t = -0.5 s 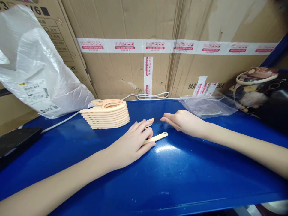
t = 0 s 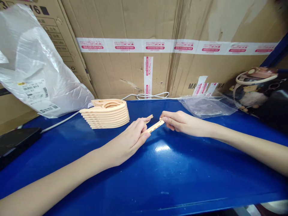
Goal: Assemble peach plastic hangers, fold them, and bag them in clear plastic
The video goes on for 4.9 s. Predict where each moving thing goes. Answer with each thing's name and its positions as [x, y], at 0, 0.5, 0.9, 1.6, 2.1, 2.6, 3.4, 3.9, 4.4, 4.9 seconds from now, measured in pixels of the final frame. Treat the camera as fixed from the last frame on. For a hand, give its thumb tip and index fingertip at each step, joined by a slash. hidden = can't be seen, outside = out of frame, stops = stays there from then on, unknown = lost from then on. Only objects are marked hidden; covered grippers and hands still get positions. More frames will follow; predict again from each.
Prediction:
peach folding hanger: [150, 127] [150, 126] [150, 126] [151, 128] [152, 129] [152, 130] [150, 143] [153, 147] [151, 142] [155, 138]
small peach hanger clip: [162, 119] [161, 120] [163, 120] [163, 123] [163, 126] [164, 128] [168, 138] [169, 143] hidden hidden
left hand: [150, 133]/[147, 138] [150, 132]/[147, 137] [149, 133]/[147, 137] [150, 135]/[154, 134] [149, 136]/[157, 123] [148, 138]/[157, 129] [147, 134]/[151, 139] [149, 134]/[152, 127] [149, 135]/[153, 129] [140, 135]/[155, 127]
right hand: [161, 119]/[168, 127] [160, 123]/[168, 128] [159, 124]/[168, 129] [161, 126]/[167, 129] [161, 129]/[167, 129] [162, 132]/[167, 130] [168, 144]/[167, 144] [168, 141]/[165, 151] [168, 139]/[159, 141] [163, 123]/[161, 123]

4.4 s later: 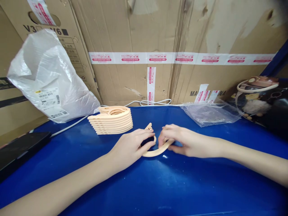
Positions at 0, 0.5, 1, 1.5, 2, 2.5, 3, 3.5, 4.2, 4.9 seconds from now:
peach folding hanger: [155, 148] [159, 144] [157, 146] [157, 137] [156, 140] [127, 107] [112, 107] stops
left hand: [153, 142]/[157, 136] [145, 141]/[159, 134] [154, 156]/[156, 134] [157, 154]/[156, 123] [156, 155]/[157, 124] [129, 117]/[131, 96] [112, 113]/[113, 98] [114, 112]/[114, 98] [124, 103]/[127, 90] [160, 145]/[157, 130]
right hand: [171, 146]/[163, 148] [166, 130]/[164, 130] [162, 134]/[161, 133] [163, 131]/[169, 137] [163, 133]/[167, 139] [161, 138]/[155, 125] stops

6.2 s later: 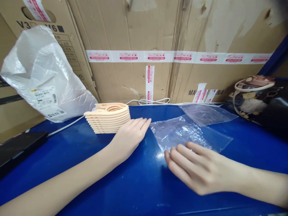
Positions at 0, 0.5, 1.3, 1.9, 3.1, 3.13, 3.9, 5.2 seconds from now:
clear plastic bag: [187, 137] [178, 145] [168, 159] [169, 156] [168, 156] [168, 156] [170, 157] [168, 159]
left hand: [144, 129]/[150, 119] [139, 134]/[146, 129] [154, 175]/[145, 150] [141, 166]/[145, 132] [142, 169]/[141, 134] [142, 169]/[140, 134] [141, 169]/[144, 137] [110, 118]/[114, 96]
right hand: [174, 163]/[170, 158] [174, 201]/[157, 178] [189, 143]/[181, 138] [182, 147]/[163, 136] [186, 154]/[170, 132] [186, 154]/[171, 132] [195, 163]/[175, 142] [195, 129]/[194, 133]

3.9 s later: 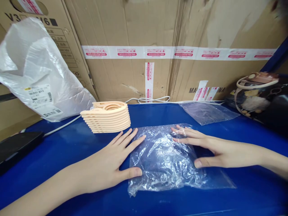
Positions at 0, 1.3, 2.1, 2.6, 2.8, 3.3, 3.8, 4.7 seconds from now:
peach folding hanger: [106, 107] [105, 108] [151, 115] [161, 134] [162, 135] [169, 136] [165, 136] [160, 136]
left hand: [140, 171]/[144, 137] [106, 117]/[111, 93] [145, 126]/[146, 99] [162, 157]/[160, 117] [161, 154]/[159, 118] [170, 158]/[162, 119] [157, 160]/[147, 120] [169, 182]/[175, 154]
right hand: [197, 165]/[176, 142] [198, 129]/[196, 133] [177, 117]/[172, 122] [172, 130]/[171, 137] [172, 130]/[171, 138] [175, 160]/[168, 119] unknown

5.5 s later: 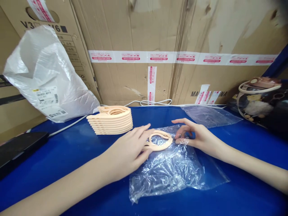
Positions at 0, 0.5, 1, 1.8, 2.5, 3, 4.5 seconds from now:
peach folding hanger: [111, 112] [111, 112] [111, 112] [111, 112] [110, 112] [122, 114] [168, 138]
left hand: [154, 150]/[158, 134] [150, 148]/[157, 133] [151, 150]/[156, 133] [144, 133]/[152, 112] [108, 118]/[111, 102] [123, 118]/[126, 106] [154, 144]/[159, 139]
right hand: [175, 141]/[171, 124] [179, 143]/[170, 126] [179, 144]/[170, 127] [192, 148]/[175, 126] [216, 181]/[180, 128] [189, 134]/[180, 126] [181, 143]/[177, 144]

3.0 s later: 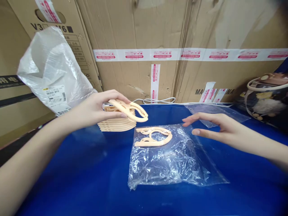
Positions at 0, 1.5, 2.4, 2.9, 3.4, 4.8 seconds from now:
peach folding hanger: [126, 111] [171, 135] [193, 127] [199, 146] [191, 150] [169, 158]
left hand: [127, 115]/[129, 103] [158, 140]/[162, 136] [165, 163]/[166, 117] [154, 172]/[153, 134] [156, 179]/[153, 134] [158, 175]/[156, 135]
right hand: [192, 131]/[184, 124] [185, 140]/[180, 141] [198, 143]/[189, 110] [209, 151]/[188, 127] [202, 159]/[181, 127] [190, 162]/[174, 134]

